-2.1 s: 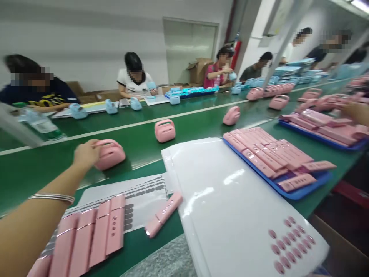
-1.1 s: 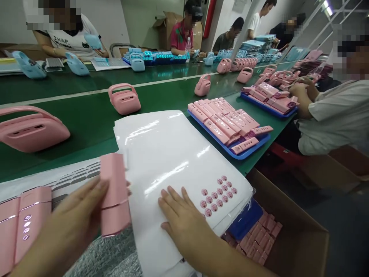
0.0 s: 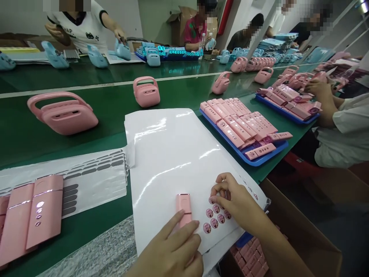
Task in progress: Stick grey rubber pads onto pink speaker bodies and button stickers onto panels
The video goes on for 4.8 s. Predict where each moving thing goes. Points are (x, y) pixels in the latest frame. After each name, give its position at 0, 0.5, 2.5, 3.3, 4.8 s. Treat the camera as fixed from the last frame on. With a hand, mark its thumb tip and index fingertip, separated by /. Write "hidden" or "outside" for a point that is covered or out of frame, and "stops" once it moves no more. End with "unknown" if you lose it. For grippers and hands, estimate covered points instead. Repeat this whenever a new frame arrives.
pink stick microphone with buttons: (184, 214) (191, 215) (194, 167) stops
pink stick microphone with buttons: (46, 209) (46, 209) (139, 215) (177, 223) (176, 235)
round pink sticker: (212, 199) (182, 206) (187, 152) stops
round pink sticker: hidden hidden (210, 214) (178, 203) (177, 205)
left hand: (198, 251)/(199, 258) (195, 254)/(200, 263) (133, 217)/(139, 197) (175, 233)/(178, 208) (180, 233)/(175, 220)
right hand: (215, 195)/(217, 185) (188, 196)/(196, 184) (215, 210)/(207, 211) (188, 194)/(198, 188) (201, 189)/(202, 186)

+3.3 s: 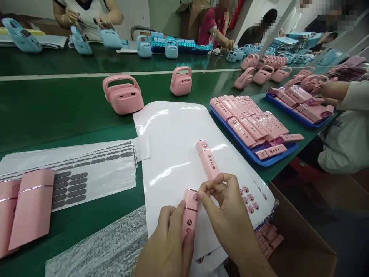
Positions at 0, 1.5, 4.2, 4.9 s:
pink stick microphone with buttons: (190, 217) (191, 230) (204, 145) (204, 145)
pink stick microphone with buttons: (33, 208) (33, 208) (149, 234) (177, 245)
round pink sticker: (195, 197) (190, 199) (194, 134) (194, 134)
round pink sticker: hidden hidden (230, 232) (174, 219)
left hand: (186, 227)/(188, 203) (191, 227)/(185, 214) (138, 220)/(144, 193) (177, 233)/(176, 206)
right hand: (200, 189)/(211, 183) (215, 184)/(215, 182) (224, 210)/(232, 197) (186, 208)/(187, 195)

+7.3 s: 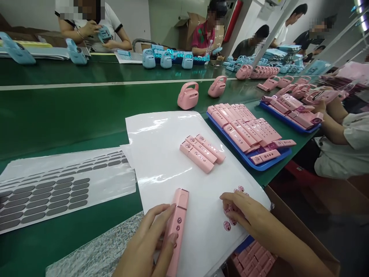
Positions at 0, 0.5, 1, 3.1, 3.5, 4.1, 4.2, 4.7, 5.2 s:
pink stick microphone with buttons: (176, 229) (182, 241) (183, 243) (192, 163) stops
pink stick microphone with buttons: hidden hidden hidden hidden (161, 236) (159, 239) (147, 239) (155, 247) (154, 249)
round pink sticker: hidden (231, 206) (188, 217) (183, 152) stops
round pink sticker: hidden hidden hidden (230, 224) (228, 227) (184, 205) (178, 209) (161, 215) (161, 217)
left hand: (173, 229)/(178, 208) (180, 236)/(180, 232) (181, 239)/(176, 248) unknown
right hand: (231, 208)/(220, 205) (228, 197)/(232, 189) (193, 210)/(202, 197) (231, 224)/(225, 220) (231, 221)/(231, 213) (188, 196)/(199, 189) (184, 198)/(195, 189) (170, 204)/(174, 195) (168, 207)/(172, 201)

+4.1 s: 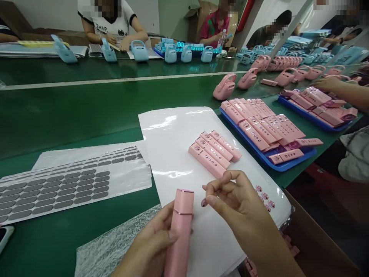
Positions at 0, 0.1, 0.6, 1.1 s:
pink stick microphone with buttons: (180, 233) (168, 233) (175, 240) (174, 242)
round pink sticker: (204, 202) (199, 205) (181, 210) (181, 212)
left hand: (182, 228)/(186, 204) (174, 215)/(186, 209) (165, 207)/(190, 244) (165, 207)/(191, 243)
right hand: (208, 194)/(220, 187) (204, 195)/(215, 187) (189, 200)/(193, 192) (187, 203)/(192, 197)

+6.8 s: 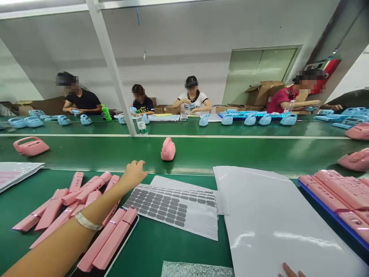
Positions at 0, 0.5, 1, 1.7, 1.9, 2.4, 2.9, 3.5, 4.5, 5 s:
pink speaker with handle: (168, 150) (173, 149) (181, 159) (162, 210) (165, 214) (158, 216) (160, 221) (173, 236) stops
grey oval rubber pad: hidden hidden hidden hidden hidden hidden (184, 202) (179, 226) (176, 223) (177, 220)
grey oval rubber pad: hidden hidden hidden hidden hidden hidden (194, 189) (195, 198) stops
left hand: (147, 170)/(146, 163) (172, 146)/(169, 144) (173, 157)/(175, 157) (162, 209)/(162, 198) (164, 207)/(165, 201) (158, 209)/(161, 202) (165, 214)/(162, 216) (174, 223)/(174, 227) (173, 219)/(174, 227) (173, 219)/(176, 226)

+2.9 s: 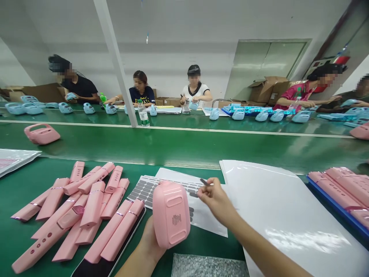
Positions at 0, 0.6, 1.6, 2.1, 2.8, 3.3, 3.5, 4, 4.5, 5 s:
pink speaker with handle: (171, 214) (185, 229) (184, 228) (184, 227) (175, 217) (171, 210) (172, 211) (172, 211) (172, 209) (172, 205)
grey oval rubber pad: (194, 195) (196, 219) (193, 216) (193, 214) (176, 201) (177, 196) (179, 197) (180, 197) (178, 193) (173, 186)
grey oval rubber pad: (205, 182) (212, 191) (212, 193) (212, 194) (194, 201) (185, 231) (185, 234) (185, 232) (184, 229) (178, 222)
left hand: (175, 207)/(172, 208) (184, 215)/(184, 219) (183, 212)/(184, 220) (183, 212)/(186, 219) (178, 212)/(176, 215) (169, 202)/(177, 196) (170, 202)/(179, 198) (173, 202)/(180, 196) (173, 207)/(180, 198) (174, 213)/(174, 199)
right hand: (199, 192)/(205, 187) (206, 211)/(213, 196) (204, 209)/(215, 198) (203, 208)/(214, 199) (199, 200)/(198, 204) (192, 222)/(190, 233) (193, 223)/(188, 233) (193, 224)/(192, 234) (192, 222)/(189, 229) (181, 216)/(184, 190)

